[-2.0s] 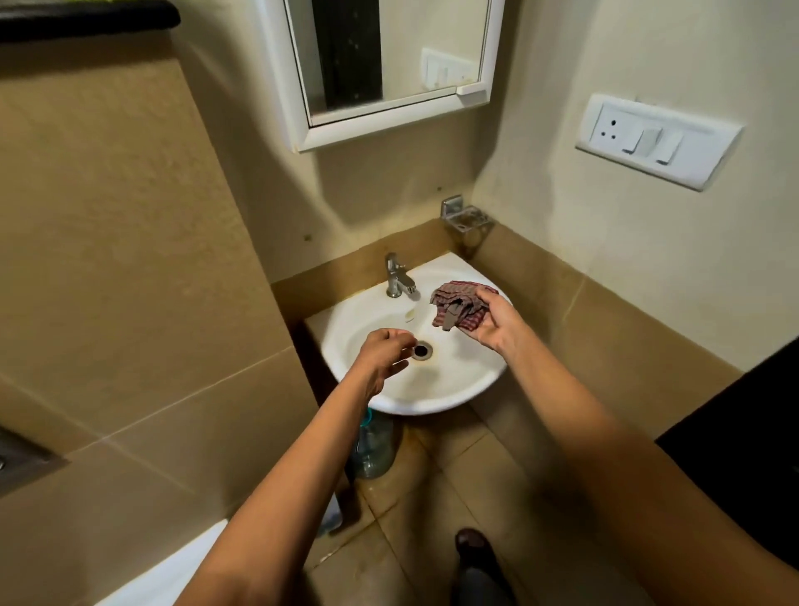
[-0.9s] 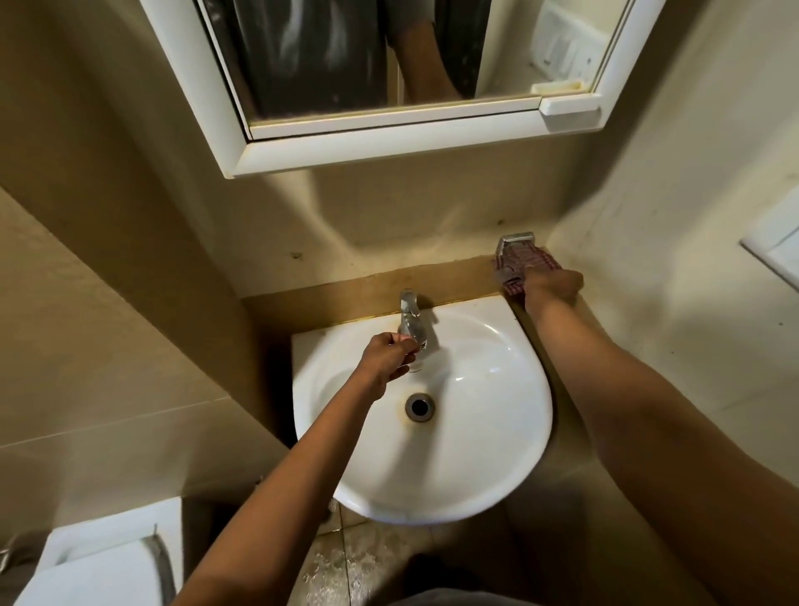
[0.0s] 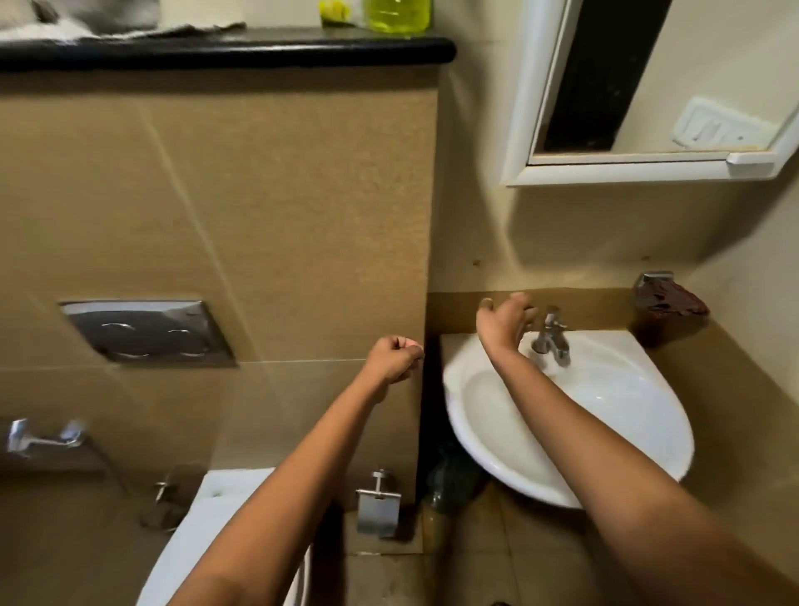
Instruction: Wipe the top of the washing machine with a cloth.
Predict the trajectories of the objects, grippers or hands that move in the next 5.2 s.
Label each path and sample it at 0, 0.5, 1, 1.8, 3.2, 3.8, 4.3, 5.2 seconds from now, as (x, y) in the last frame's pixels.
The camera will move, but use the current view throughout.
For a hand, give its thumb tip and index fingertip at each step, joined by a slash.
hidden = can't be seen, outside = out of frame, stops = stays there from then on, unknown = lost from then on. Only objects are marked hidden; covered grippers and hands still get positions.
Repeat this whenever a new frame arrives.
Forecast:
left hand: (420, 355)/(421, 354) (301, 327)/(296, 324) (176, 267)/(169, 265) outside outside outside unknown
right hand: (489, 302)/(514, 299) (364, 279)/(391, 258) (203, 185)/(213, 144) outside outside unknown

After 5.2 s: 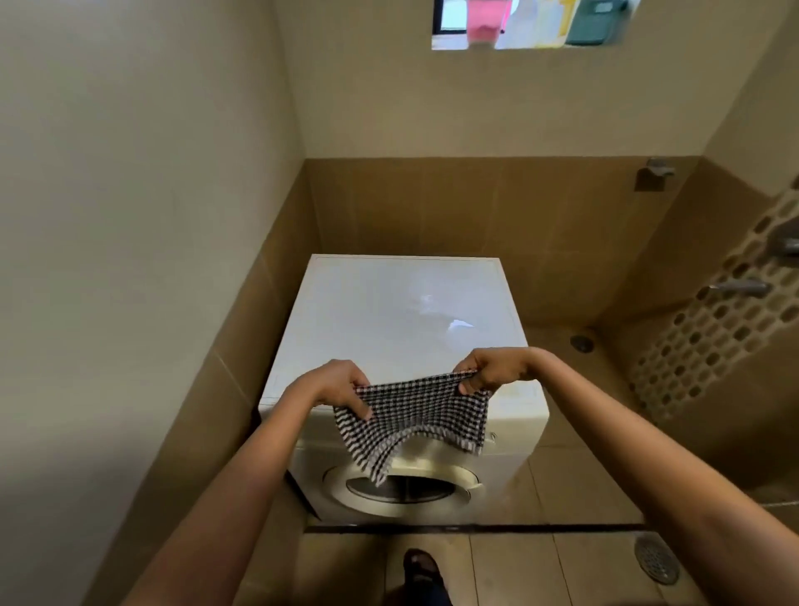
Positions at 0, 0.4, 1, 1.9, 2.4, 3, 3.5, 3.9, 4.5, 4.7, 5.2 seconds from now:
black and white checked cloth: (412, 412) (386, 340) (397, 363) (422, 330) (366, 387) (377, 408) (423, 408) (332, 427) (347, 416) (315, 432) (330, 421)
left hand: (370, 415)/(368, 408) (355, 362)/(367, 349) (329, 351)/(324, 345) (302, 346)/(293, 351) (293, 347)/(290, 346) (296, 362)/(296, 356) (302, 369)/(304, 365) (295, 370)/(306, 372) (289, 372)/(305, 374) (290, 370)/(308, 374) (281, 349)/(296, 353)
right hand: (459, 392)/(454, 398) (437, 347)/(415, 340) (366, 373)/(356, 345) (388, 322)/(395, 305) (320, 375)/(335, 353) (348, 429)/(328, 401) (371, 423)/(382, 388) (295, 448)/(272, 431) (309, 427)/(302, 399) (280, 430)/(269, 411) (295, 434)/(289, 407)

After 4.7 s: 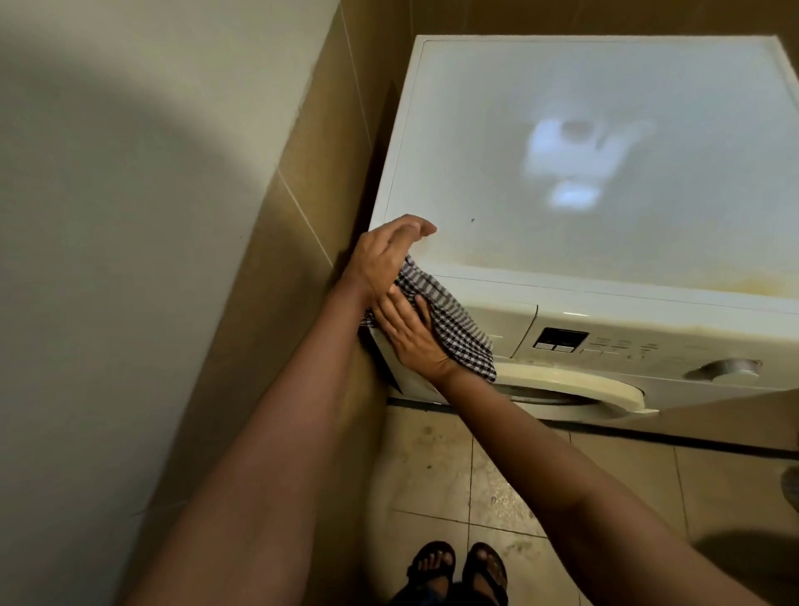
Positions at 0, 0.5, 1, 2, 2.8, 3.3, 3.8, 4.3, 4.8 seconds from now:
black and white checked cloth: (434, 322) (464, 312) (478, 364) (725, 321) outside (644, 258) (740, 178) (591, 216) (749, 153)
left hand: (411, 225)/(436, 234) (393, 187)/(414, 197) (407, 210)/(418, 208) (426, 213)/(417, 214) (517, 222)/(513, 220) (516, 210)/(504, 214) (522, 201)/(511, 213) (471, 176)/(458, 182) (436, 123)/(426, 125)
right hand: (389, 318)/(372, 288) (413, 326)/(408, 286) (463, 363)/(435, 341) (675, 315)/(702, 271) (772, 212)/outside (574, 242)/(566, 206) (691, 134)/(719, 118) (526, 223)/(517, 191) (706, 110)/(738, 102)

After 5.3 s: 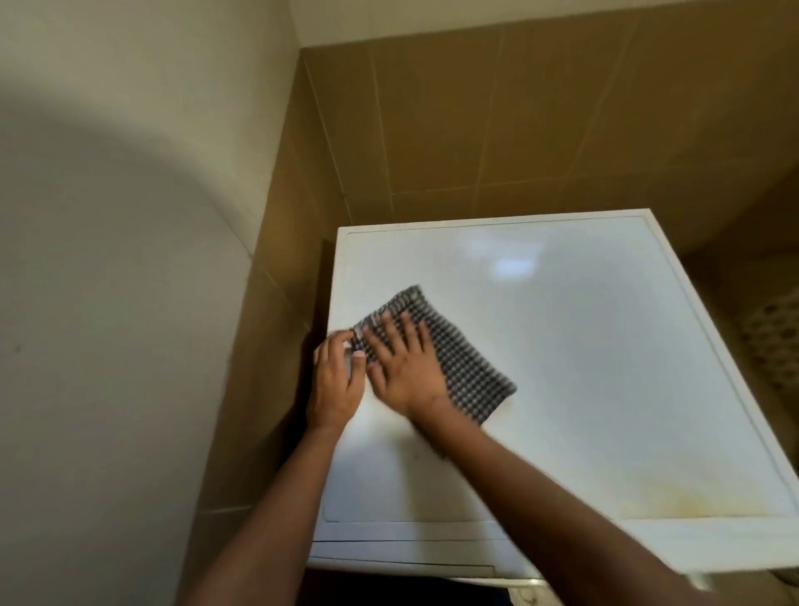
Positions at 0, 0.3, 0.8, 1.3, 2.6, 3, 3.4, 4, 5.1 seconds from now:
black and white checked cloth: (431, 366) (531, 462) (621, 305) (397, 282) (675, 508) (773, 480) (678, 364) (437, 412) (403, 303)
left hand: (357, 349)/(351, 342) (362, 352)/(359, 347) (360, 350)/(360, 344) (357, 349)/(340, 329) (485, 497)/(474, 484) (490, 489)/(479, 474) (470, 461)/(460, 443) (338, 379)/(327, 377) (341, 377)/(318, 360)
right hand: (373, 363)/(374, 330) (465, 468)/(457, 419) (582, 266)/(609, 251) (343, 279)/(348, 249) (604, 496)/(596, 445) (709, 421)/(722, 386) (628, 323)/(650, 300) (377, 446)/(360, 407) (351, 310)/(349, 279)

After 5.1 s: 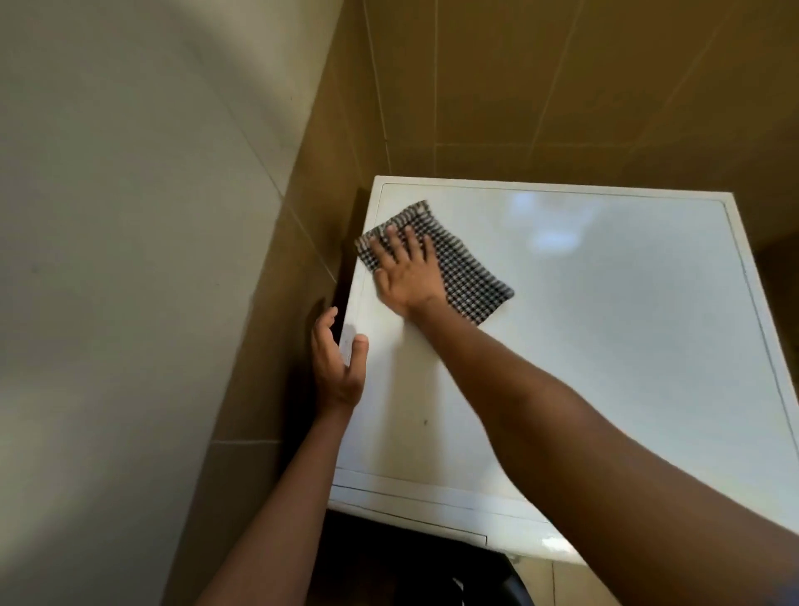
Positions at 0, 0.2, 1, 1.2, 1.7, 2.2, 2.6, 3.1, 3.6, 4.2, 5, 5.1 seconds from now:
black and white checked cloth: (433, 266) (408, 327) (428, 484) (472, 497) (784, 588) (516, 548) (414, 509) (502, 517) (392, 529) (433, 493) outside (788, 577)
left hand: (360, 334)/(339, 313) (329, 339)/(311, 326) (397, 461)/(382, 440) (428, 487)/(410, 459) (457, 552)/(426, 497) (389, 513)/(396, 491) (352, 541)/(353, 509) (319, 506)/(333, 482) (334, 446)/(340, 413) (339, 456)/(337, 419) (355, 464)/(341, 426) (386, 481)/(370, 439)
right hand: (379, 266)/(380, 233) (347, 338)/(343, 301) (401, 537)/(376, 514) (442, 539)/(405, 516) (710, 571)/(708, 514) (459, 564)/(466, 520) (391, 554)/(358, 531) (481, 558)/(460, 522) (384, 530)/(353, 500) (425, 521)/(401, 497) (777, 547)/outside (753, 540)/(789, 510)

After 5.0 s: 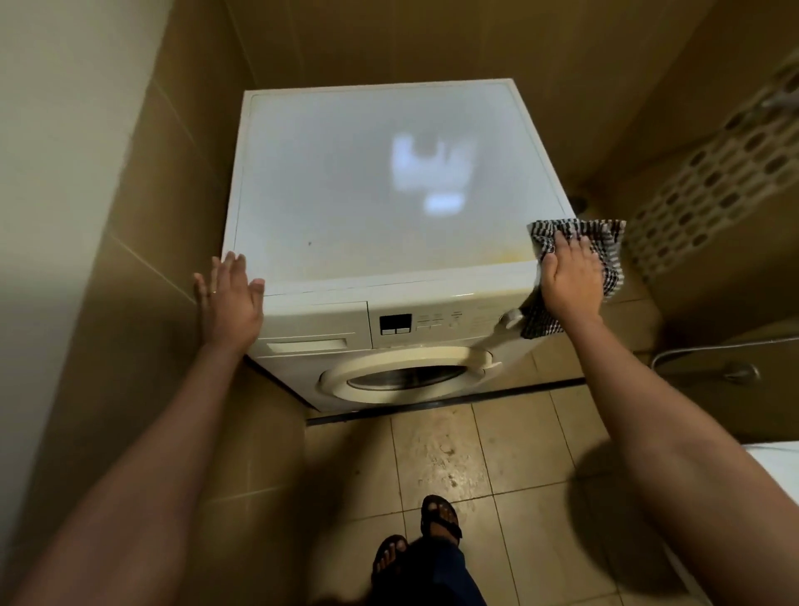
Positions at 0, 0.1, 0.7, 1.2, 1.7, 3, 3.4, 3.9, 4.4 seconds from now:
black and white checked cloth: (573, 271) (563, 275) (439, 257) (539, 254) (321, 240) (431, 259) (424, 256) (426, 252) (434, 213)
left hand: (253, 277)/(237, 257) (279, 275)/(263, 257) (334, 270)/(329, 260) (325, 276)/(334, 270) (241, 241)/(232, 225) (316, 220)/(306, 212) (390, 237)/(376, 232) (399, 242)/(391, 248) (401, 219)/(396, 236)
right hand: (551, 254)/(563, 233) (538, 255)/(557, 235) (392, 257)/(382, 229) (503, 232)/(531, 214) (275, 252)/(264, 227) (392, 231)/(423, 208) (456, 241)/(475, 230) (448, 247)/(451, 248) (458, 214)/(461, 230)

